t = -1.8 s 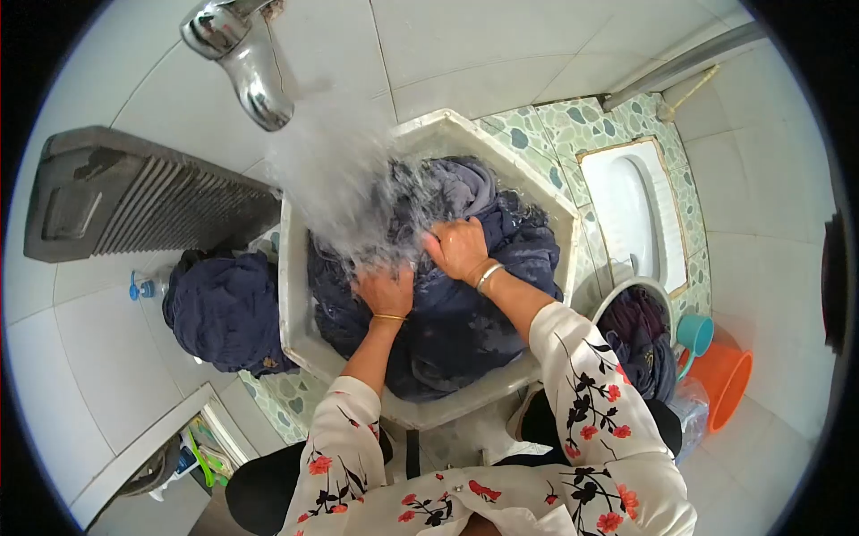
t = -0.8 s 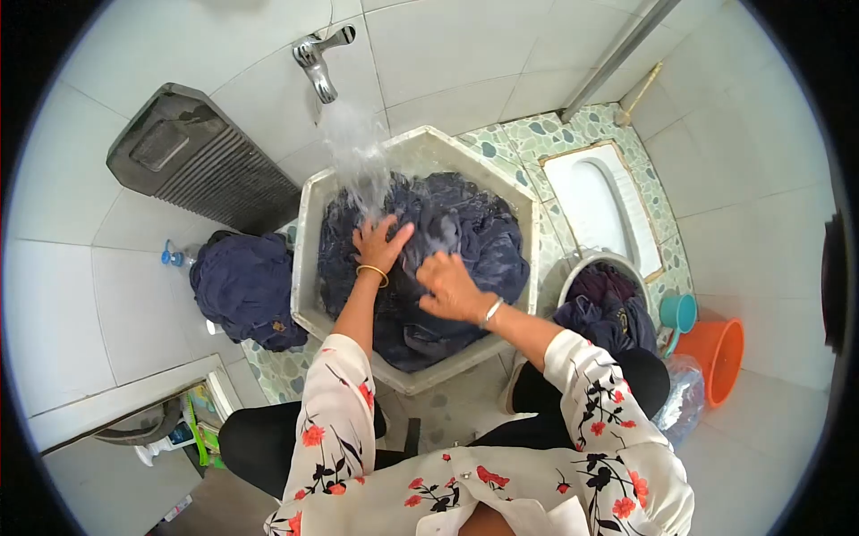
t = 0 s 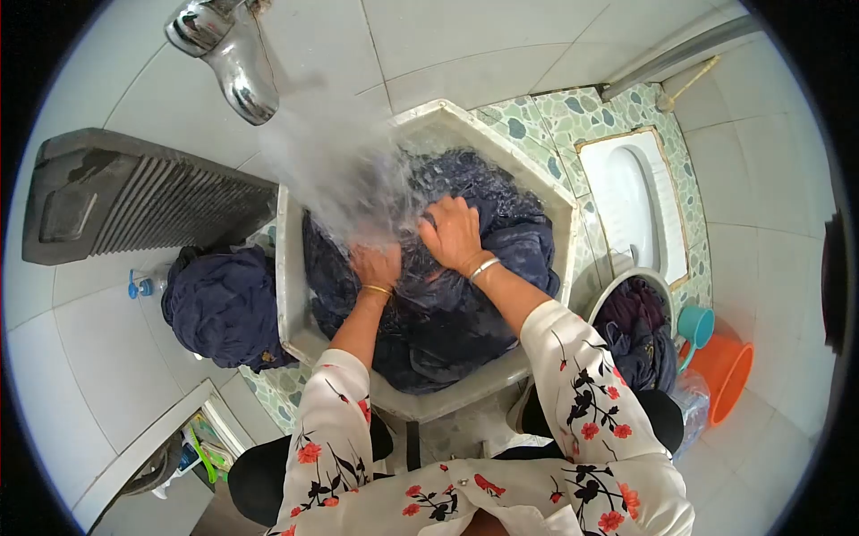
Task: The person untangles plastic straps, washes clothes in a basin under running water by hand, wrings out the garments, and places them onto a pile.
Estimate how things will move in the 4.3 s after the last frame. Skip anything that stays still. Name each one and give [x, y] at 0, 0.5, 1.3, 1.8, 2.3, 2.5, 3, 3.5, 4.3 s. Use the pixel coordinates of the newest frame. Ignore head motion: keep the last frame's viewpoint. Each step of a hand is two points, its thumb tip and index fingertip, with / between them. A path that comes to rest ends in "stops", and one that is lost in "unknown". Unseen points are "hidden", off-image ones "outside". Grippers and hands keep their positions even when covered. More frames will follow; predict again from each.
dark navy garment: [419, 248] [435, 280] [433, 291] [430, 285] [452, 340] [451, 387] [433, 435] [404, 302] [390, 275]
left hand: [388, 239]/[383, 232] [428, 269]/[399, 249] [423, 310]/[409, 303] [411, 273]/[395, 283] [420, 357]/[398, 368] [371, 399]/[362, 404] [231, 405]/[224, 410] [353, 284]/[351, 278] [381, 315]/[354, 305]
right hand: [421, 226]/[429, 216] [435, 321]/[446, 305] [429, 289]/[440, 273] [431, 254]/[443, 250] [497, 321]/[500, 320] [545, 301]/[544, 302] [657, 359]/[675, 328] [545, 360]/[537, 329] [599, 379]/[596, 355]

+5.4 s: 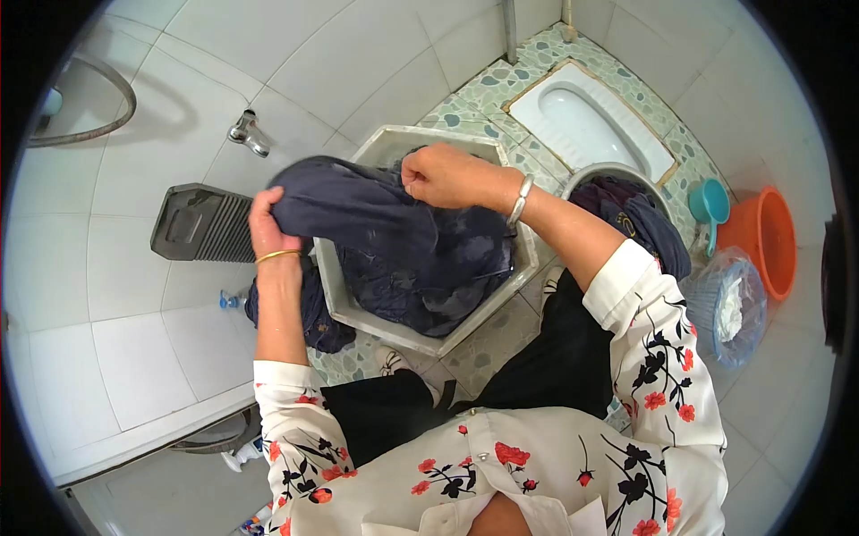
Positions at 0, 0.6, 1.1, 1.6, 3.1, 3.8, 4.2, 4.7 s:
dark navy garment: [356, 208] [393, 235] [400, 231] [388, 250] [375, 231] [390, 238] [318, 231] [199, 299]
left hand: [276, 190]/[284, 181] [386, 260]/[364, 236] [392, 257]/[376, 255] [403, 298]/[388, 282] [343, 219]/[333, 212] [364, 240]/[354, 234] [255, 231]/[259, 224] [143, 325]/[148, 316]
right hand: [415, 184]/[418, 184] [420, 188]/[426, 186] [420, 191]/[425, 189] [407, 203]/[416, 199] [417, 192]/[422, 187] [417, 198]/[422, 192] [415, 201]/[420, 195] [422, 219]/[426, 212]

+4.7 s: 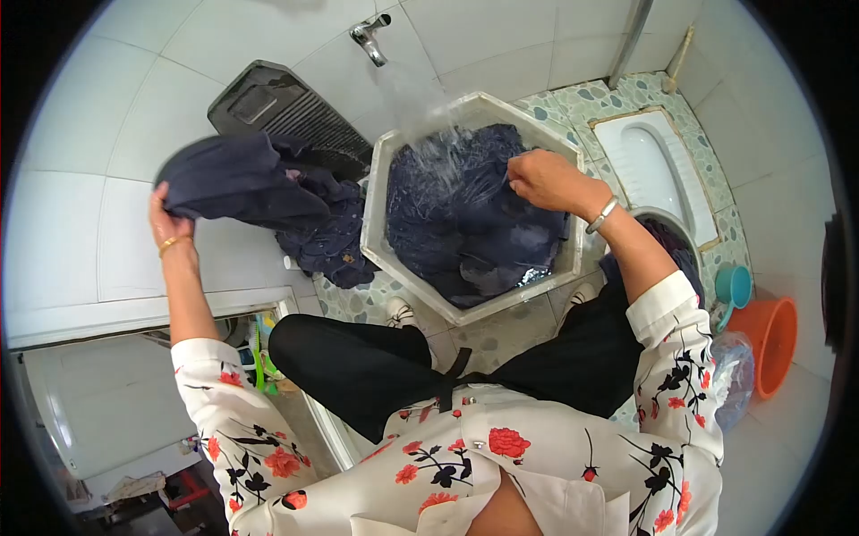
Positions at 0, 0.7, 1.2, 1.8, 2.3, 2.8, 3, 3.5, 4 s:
dark navy garment: [242, 181] [301, 211] stops
navy blue garment: hidden [501, 215] [487, 203] [487, 203] [484, 205] [443, 216] [412, 163] [416, 145] [477, 183]
left hand: [173, 184]/[181, 177] [356, 239]/[350, 211] [349, 238]/[344, 212] [349, 248]/[345, 219] [352, 246]/[348, 219] [349, 251]/[342, 231] [351, 252]/[344, 231] [356, 249]/[353, 220] [368, 248]/[367, 223]
right hand: [519, 183]/[523, 179] [547, 224]/[553, 188] [440, 85]/[458, 56] [451, 154]/[448, 125] [469, 218]/[473, 198] [466, 175]/[477, 157] [433, 113]/[439, 94] [429, 119]/[449, 100] [480, 201]/[484, 177]

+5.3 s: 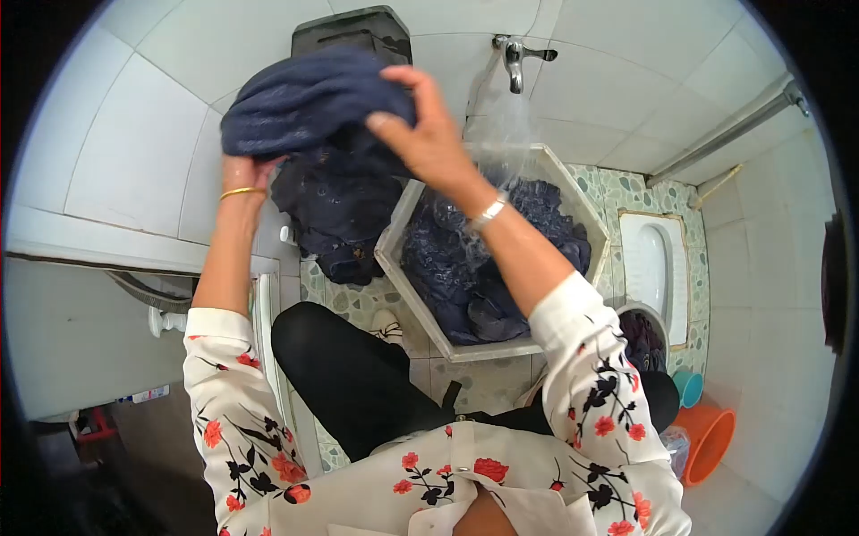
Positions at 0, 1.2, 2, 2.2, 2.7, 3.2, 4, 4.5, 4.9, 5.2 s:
navy blue garment: [319, 110] [332, 189] stops
navy blue garment: hidden [479, 226] [497, 208] [495, 206] [512, 226] [529, 177] [493, 215] [492, 239] [492, 206] [494, 203]
chrome faucet handle: [540, 54] [530, 49] [507, 50] stops
left hand: [255, 122]/[265, 115] [557, 84]/[551, 42] [478, 243]/[463, 205] [471, 235]/[465, 199] [473, 230]/[464, 220] [503, 179]/[500, 155] [482, 178]/[474, 187] [487, 262]/[478, 250] [488, 201]/[475, 207] [491, 184]/[471, 184]
right hand: [384, 129]/[394, 92] [536, 295]/[555, 253] [507, 230]/[526, 198] [513, 224]/[529, 197] [537, 241]/[542, 228] [543, 196]/[548, 203] [511, 182]/[506, 195] [499, 247]/[506, 249] [502, 182]/[503, 190] [501, 176]/[509, 181]

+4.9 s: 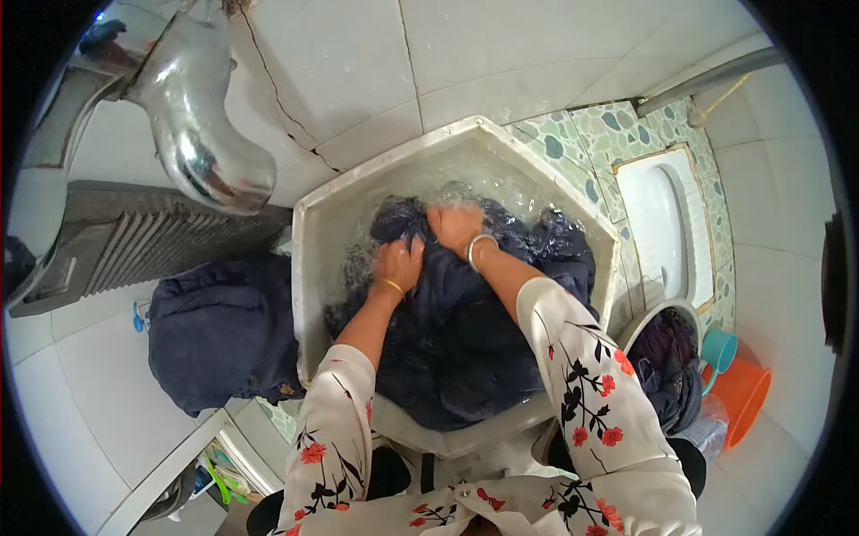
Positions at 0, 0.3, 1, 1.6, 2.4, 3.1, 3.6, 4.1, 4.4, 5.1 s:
navy blue garment: [427, 255] [426, 253] [477, 320] [442, 255] [460, 353] [448, 362] [509, 449] outside [148, 330] [207, 328]
dark navy garment: hidden hidden hidden hidden [601, 398] [601, 398] [601, 398] [601, 398] [601, 398] [533, 387]
left hand: [418, 243]/[405, 251] [411, 219]/[385, 222] [462, 344]/[447, 334] [416, 223]/[406, 243] [429, 369]/[438, 362] [355, 348]/[356, 329] [487, 429]/[475, 371] outside/[100, 444] [114, 395]/[91, 384] [201, 393]/[175, 372]
right hand: [428, 206]/[436, 212] [423, 199]/[441, 195] [475, 357]/[488, 367] [438, 217]/[450, 233] [517, 364]/[497, 352] [525, 393]/[511, 384] unknown

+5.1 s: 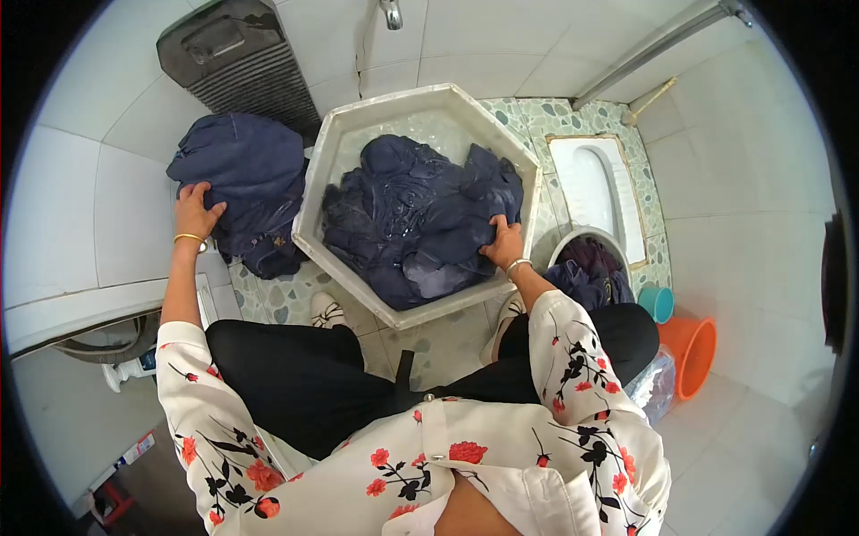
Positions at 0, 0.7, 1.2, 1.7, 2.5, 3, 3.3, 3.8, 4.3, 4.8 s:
dark navy garment: [472, 214] [462, 121] [423, 129] [444, 121] [466, 164] [450, 136] [456, 127] [448, 154] [432, 146] [442, 138]
left hand: [218, 205]/[206, 184] [273, 198]/[271, 181] [368, 171]/[368, 153] [442, 141]/[439, 125] [436, 172]/[430, 159] [434, 155]/[427, 154] [442, 124]/[434, 126] [441, 157]/[428, 152] [429, 188]/[419, 181] [437, 143]/[426, 148]
right hand: [481, 252]/[494, 221] [484, 106]/[488, 89] [456, 140]/[454, 126] [445, 144]/[454, 128] [455, 159]/[466, 148] [446, 155]/[453, 157] [449, 133]/[453, 146] [446, 159]/[451, 164] [438, 180]/[444, 177] [444, 142]/[447, 151]

